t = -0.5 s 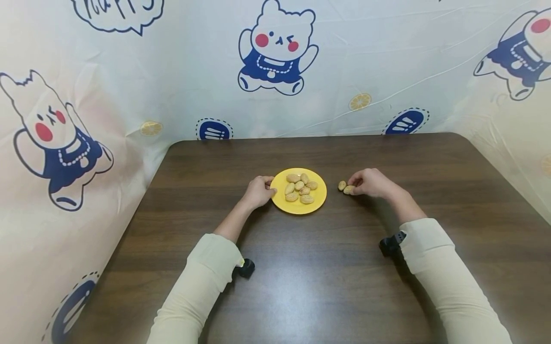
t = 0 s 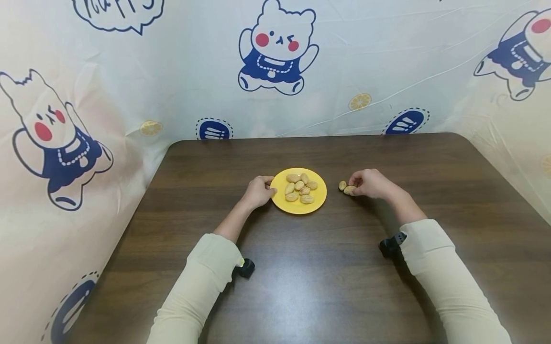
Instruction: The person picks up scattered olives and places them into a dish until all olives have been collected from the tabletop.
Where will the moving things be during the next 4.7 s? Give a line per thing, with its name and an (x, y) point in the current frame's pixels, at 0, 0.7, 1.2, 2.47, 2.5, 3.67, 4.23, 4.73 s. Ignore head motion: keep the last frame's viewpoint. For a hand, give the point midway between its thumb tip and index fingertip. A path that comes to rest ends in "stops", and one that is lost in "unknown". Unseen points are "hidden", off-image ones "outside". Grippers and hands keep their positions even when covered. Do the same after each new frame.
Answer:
yellow-green olive: (350, 190) (350, 186) (348, 182) (328, 180) (328, 180) (316, 192) stops
right hand: (344, 191) (344, 188) (342, 184) (322, 183) (321, 183) (310, 193) stops

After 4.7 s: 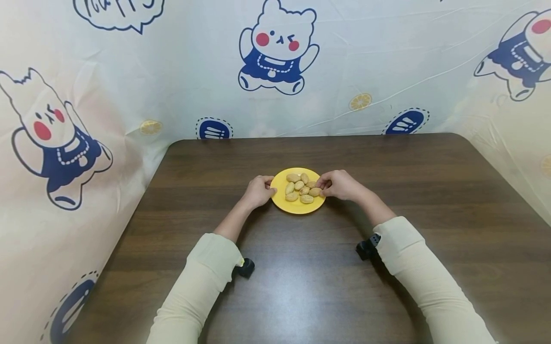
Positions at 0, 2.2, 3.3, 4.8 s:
yellow-green olive: hidden (342, 185) (341, 183) (323, 179)
right hand: (311, 192) (334, 184) (334, 184) (315, 180)

